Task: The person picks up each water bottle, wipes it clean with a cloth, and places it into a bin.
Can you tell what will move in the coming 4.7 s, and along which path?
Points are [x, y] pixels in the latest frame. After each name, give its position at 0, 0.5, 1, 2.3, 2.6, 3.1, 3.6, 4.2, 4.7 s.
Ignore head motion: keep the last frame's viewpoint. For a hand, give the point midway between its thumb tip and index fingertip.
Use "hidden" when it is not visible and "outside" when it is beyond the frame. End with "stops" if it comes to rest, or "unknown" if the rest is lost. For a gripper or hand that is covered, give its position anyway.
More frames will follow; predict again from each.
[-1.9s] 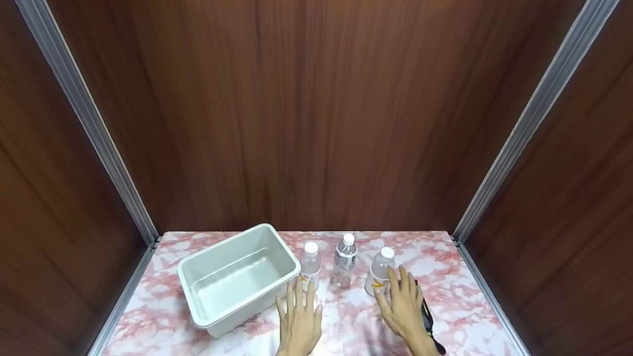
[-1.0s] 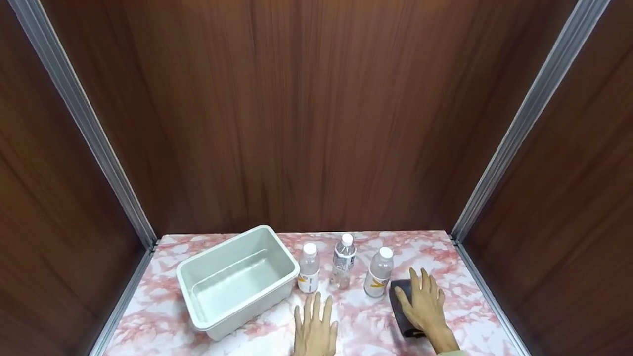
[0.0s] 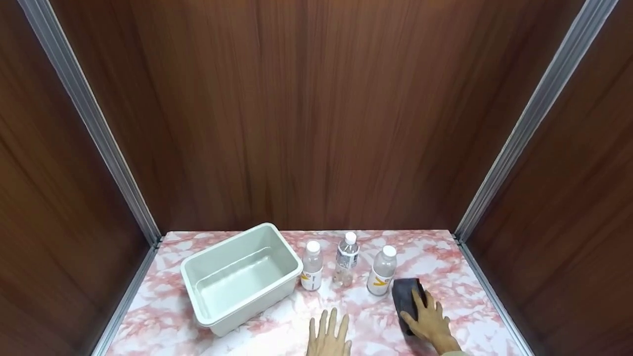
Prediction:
dark gray folded cloth: [408, 304] [408, 304] [408, 304] [415, 301] [418, 298] [421, 287] [420, 275] [416, 263] [418, 260]
left hand: [353, 326] [351, 324] [354, 324] [374, 287] [376, 282] [382, 273] [389, 261] stops
right hand: [411, 297] [411, 301] [412, 302] [425, 294] [428, 292] [430, 283] [429, 273] [427, 264] [426, 263]

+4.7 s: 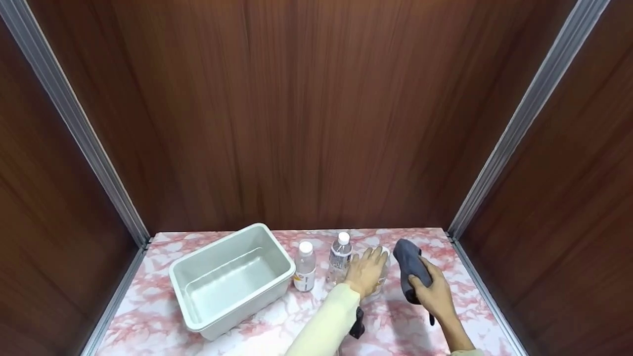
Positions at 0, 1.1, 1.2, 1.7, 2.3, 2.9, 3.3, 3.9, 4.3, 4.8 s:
dark gray folded cloth: [411, 268] [407, 269] [405, 269] [400, 271] [393, 282] [388, 286] [383, 285] stops
water bottle with white and yellow label: [380, 271] [376, 280] [376, 280] [370, 283] [366, 289] stops
right hand: [420, 262] [416, 263] [414, 262] [408, 263] [399, 271] [388, 277] [383, 274] [380, 271] [386, 276] [385, 277]

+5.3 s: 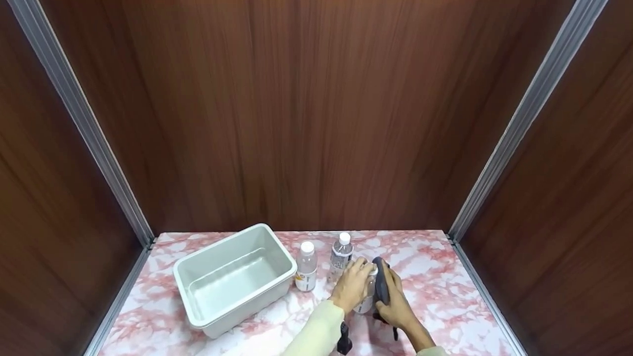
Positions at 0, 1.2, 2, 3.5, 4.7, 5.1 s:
dark gray folded cloth: [381, 286] [381, 287] [381, 290] [378, 312] [392, 287] [387, 283]
right hand: [385, 278] [385, 281] [384, 284] [383, 301] [397, 278] [391, 274]

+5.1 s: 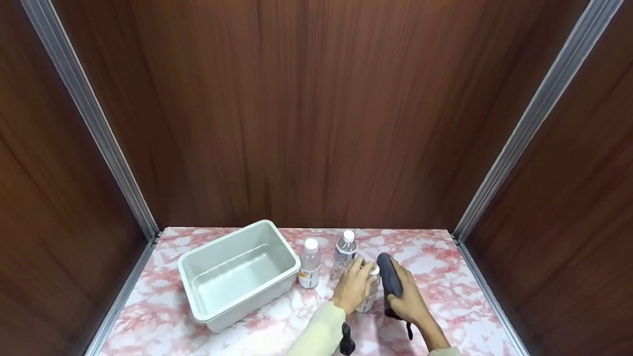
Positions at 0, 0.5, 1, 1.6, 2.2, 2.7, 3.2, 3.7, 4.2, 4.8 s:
dark gray folded cloth: [391, 282] [388, 285] [383, 287] [381, 290] [381, 290] [380, 291] [380, 294] [378, 298] [377, 303] [375, 310]
right hand: [396, 272] [392, 277] [389, 280] [388, 284] [387, 287] [386, 288] [385, 290] [384, 292] [383, 296] [383, 301]

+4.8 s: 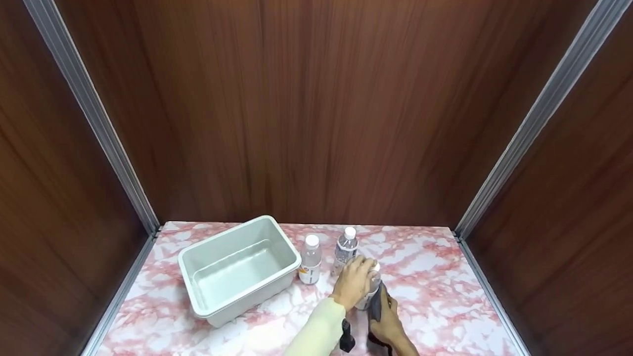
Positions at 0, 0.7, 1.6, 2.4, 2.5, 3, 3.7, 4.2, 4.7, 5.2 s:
dark gray folded cloth: [376, 307] [377, 312] [393, 289] [386, 287] [384, 287] [378, 289] [378, 291] stops
right hand: [383, 298] [383, 304] [401, 282] [391, 281] [390, 282] [384, 284] [385, 288] stops

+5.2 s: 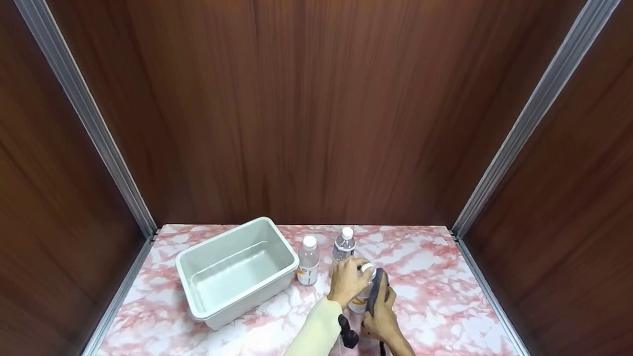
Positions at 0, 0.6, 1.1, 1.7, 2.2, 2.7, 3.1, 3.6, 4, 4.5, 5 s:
dark gray folded cloth: [375, 294] [374, 298] [373, 301] [372, 306] [372, 313] [377, 313] [384, 301] [382, 290] [380, 291] [378, 293] [372, 295]
right hand: [383, 290] [381, 293] [379, 295] [380, 300] [380, 308] [384, 306] [391, 296] [389, 286] [386, 286] [384, 289] [379, 291]

